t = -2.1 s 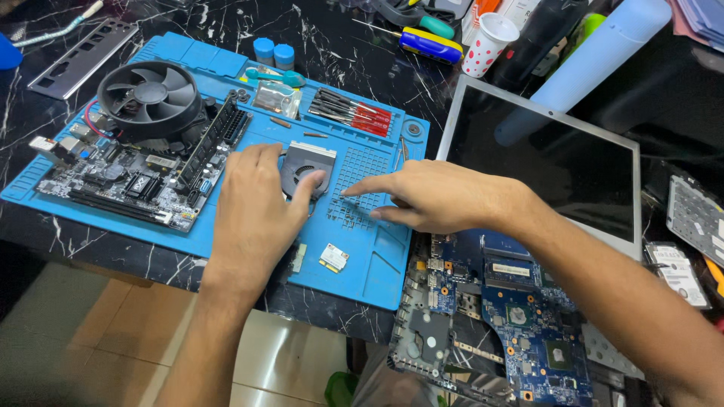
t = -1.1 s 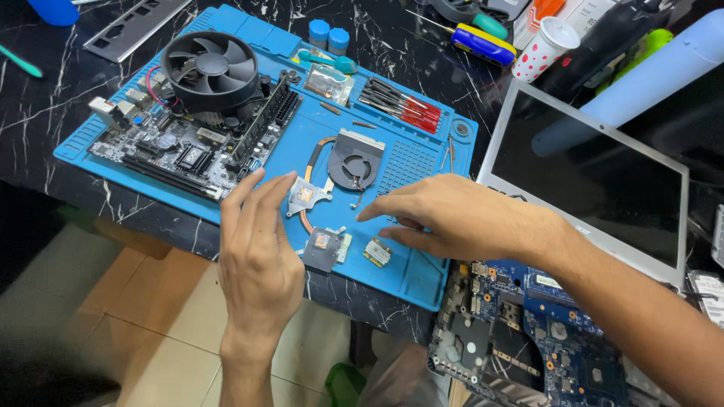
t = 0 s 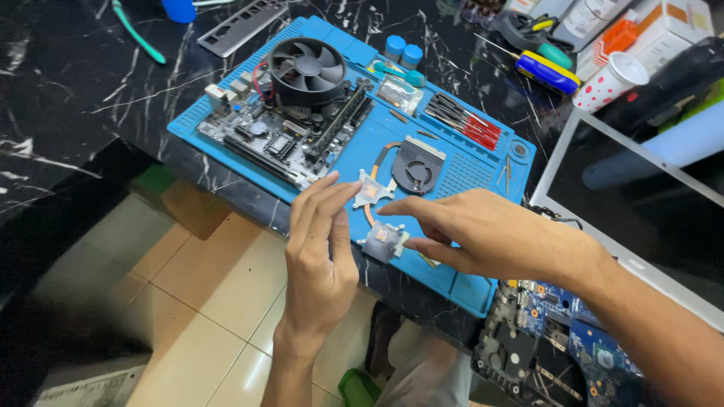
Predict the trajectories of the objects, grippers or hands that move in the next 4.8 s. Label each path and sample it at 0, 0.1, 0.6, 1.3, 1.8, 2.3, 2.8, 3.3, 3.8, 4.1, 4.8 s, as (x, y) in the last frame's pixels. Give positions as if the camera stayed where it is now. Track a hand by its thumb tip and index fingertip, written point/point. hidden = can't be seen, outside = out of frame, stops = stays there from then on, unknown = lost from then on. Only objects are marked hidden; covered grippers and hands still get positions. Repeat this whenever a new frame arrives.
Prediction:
left hand: (340, 219)/(361, 194) (329, 228)/(348, 201) (243, 288)/(247, 253) outside/(109, 360) outside/(155, 364) (279, 352)/(308, 301) (562, 348)/(606, 322) outside outside outside outside
right hand: (408, 258)/(382, 222) (396, 261)/(370, 222) (320, 301)/(275, 262) (216, 383)/(169, 361) (252, 351)/(195, 352) (379, 319)/(332, 311) (581, 363)/(556, 313) outside outside outside outside

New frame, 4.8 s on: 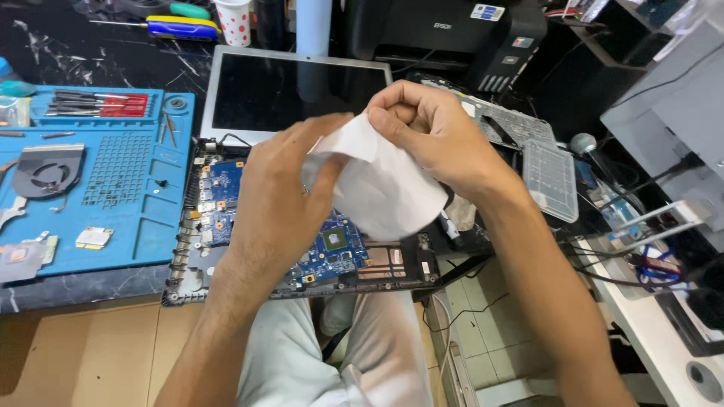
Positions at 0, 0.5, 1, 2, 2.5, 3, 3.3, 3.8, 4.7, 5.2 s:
white tissue: (379, 181) (202, 159) (47, 187) outside (9, 260) (22, 264) (35, 260) (20, 265) outside (18, 248)
left hand: (346, 170)/(350, 122) (183, 177)/(183, 133) (37, 194)/(41, 166) (20, 275)/outside (21, 276)/outside (16, 278)/outside (20, 277)/outside (21, 279)/outside (10, 281)/outside (10, 278)/outside
right hand: (373, 120)/(370, 125) (210, 184)/(191, 153) (30, 181)/(26, 174) (9, 259)/(0, 258) (27, 256)/(11, 258) (28, 262)/(14, 260) (40, 256)/(23, 257) (21, 257)/(13, 264) (0, 272)/(3, 259) (51, 237)/(9, 247)

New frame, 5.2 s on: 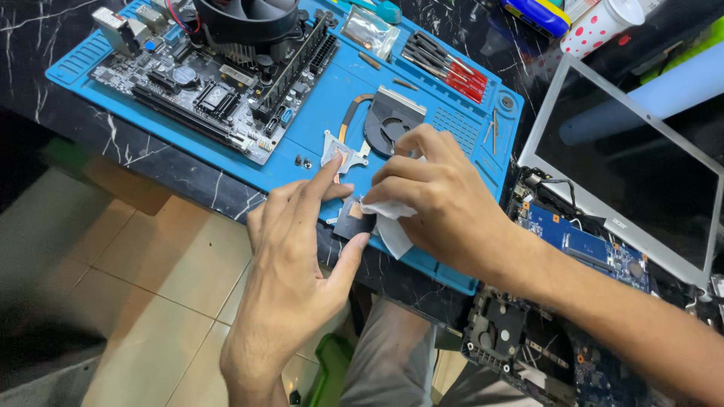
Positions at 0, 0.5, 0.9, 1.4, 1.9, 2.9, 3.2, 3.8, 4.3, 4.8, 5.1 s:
white tissue: (390, 224) (374, 224) (373, 167) (361, 162) (352, 167) (360, 168) (362, 167) (359, 165) (364, 181) (352, 184) (359, 168)
left hand: (364, 246)/(344, 165) (361, 251)/(344, 165) (338, 189)/(332, 122) (331, 181)/(328, 112) (333, 183)/(325, 114) (328, 182)/(327, 118) (326, 183)/(328, 119) (326, 181)/(334, 119) (321, 183)/(337, 123) (311, 193)/(337, 125) (310, 190)/(338, 125)
right hand: (386, 206)/(364, 205) (369, 216)/(358, 230) (349, 147)/(349, 143) (340, 157)/(342, 160) (357, 148)/(341, 157) (349, 140)/(345, 161) (347, 143)/(348, 160) (354, 140)/(349, 157) (343, 145)/(348, 165) (337, 156)/(338, 169) (347, 142)/(341, 160)

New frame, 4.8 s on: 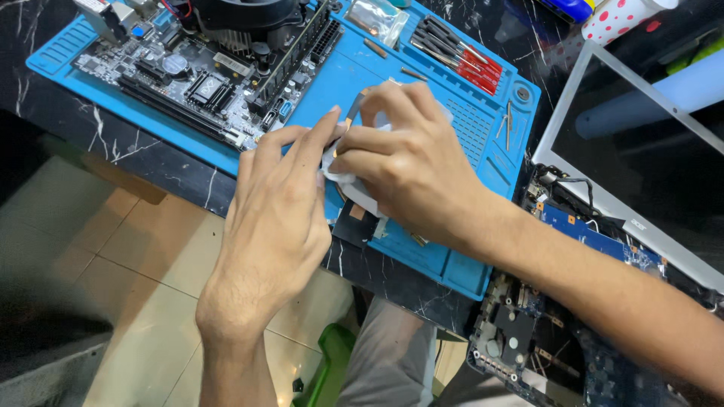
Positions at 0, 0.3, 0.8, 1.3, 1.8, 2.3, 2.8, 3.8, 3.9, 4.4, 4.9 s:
white tissue: (353, 184) (361, 166) (360, 152) (365, 156) (551, 166) outside outside outside outside outside outside
left hand: (309, 193)/(337, 120) (309, 190)/(338, 120) (313, 192)/(340, 121) (314, 190)/(338, 121) (321, 192)/(346, 130) (571, 282)/(622, 232) outside outside outside outside outside
right hand: (337, 153)/(339, 168) (348, 138)/(342, 158) (351, 129)/(344, 150) (344, 138)/(348, 158) (517, 144)/(522, 142) outside outside outside outside outside outside

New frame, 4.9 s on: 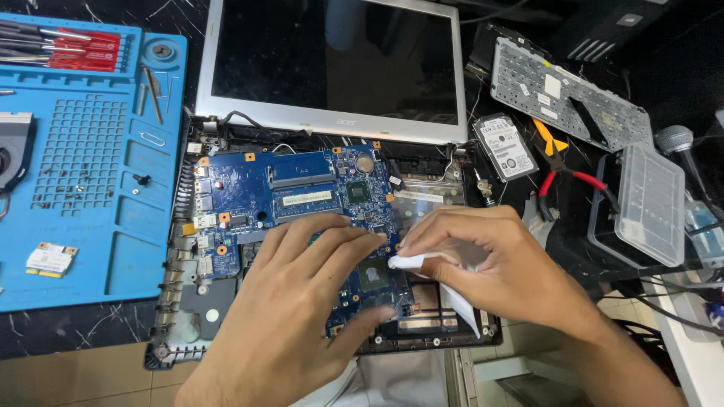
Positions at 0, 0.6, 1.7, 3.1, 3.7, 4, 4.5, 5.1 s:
white tissue: (445, 278) (469, 278) (410, 267) (371, 272) (366, 271) stops
left hand: (393, 317)/(383, 242) (386, 343)/(349, 191) (391, 340)/(347, 241) (399, 326)/(345, 228) (398, 327)/(336, 216) (401, 325)/(313, 206) (399, 325)/(318, 211) (398, 321)/(321, 210)
right hand: (409, 273)/(405, 267) (422, 271)/(421, 258) (376, 299)/(370, 281) (383, 273)/(376, 272) (382, 264)/(374, 267) (386, 267)/(374, 269) (381, 271)/(373, 269) (378, 267)/(371, 267)

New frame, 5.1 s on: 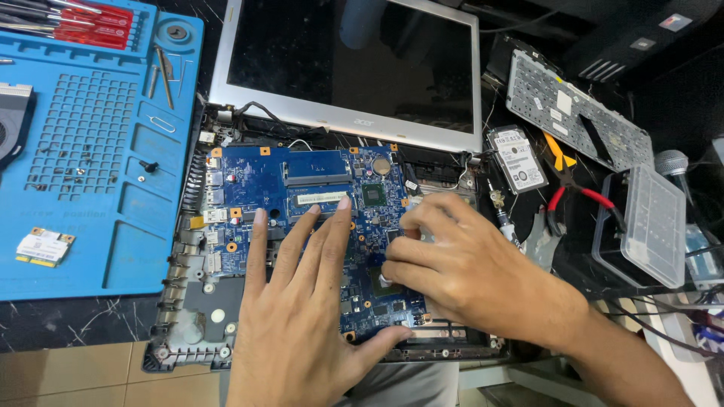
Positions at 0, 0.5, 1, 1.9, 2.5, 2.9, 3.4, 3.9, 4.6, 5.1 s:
right hand: (400, 276)/(391, 276) (411, 286)/(390, 277) (395, 279)/(391, 282) (403, 280)/(389, 280) (412, 280)/(392, 276) (392, 266)/(389, 272) (394, 266)/(386, 269) (418, 286)/(389, 269) (407, 271)/(394, 271) (398, 275)/(390, 271)

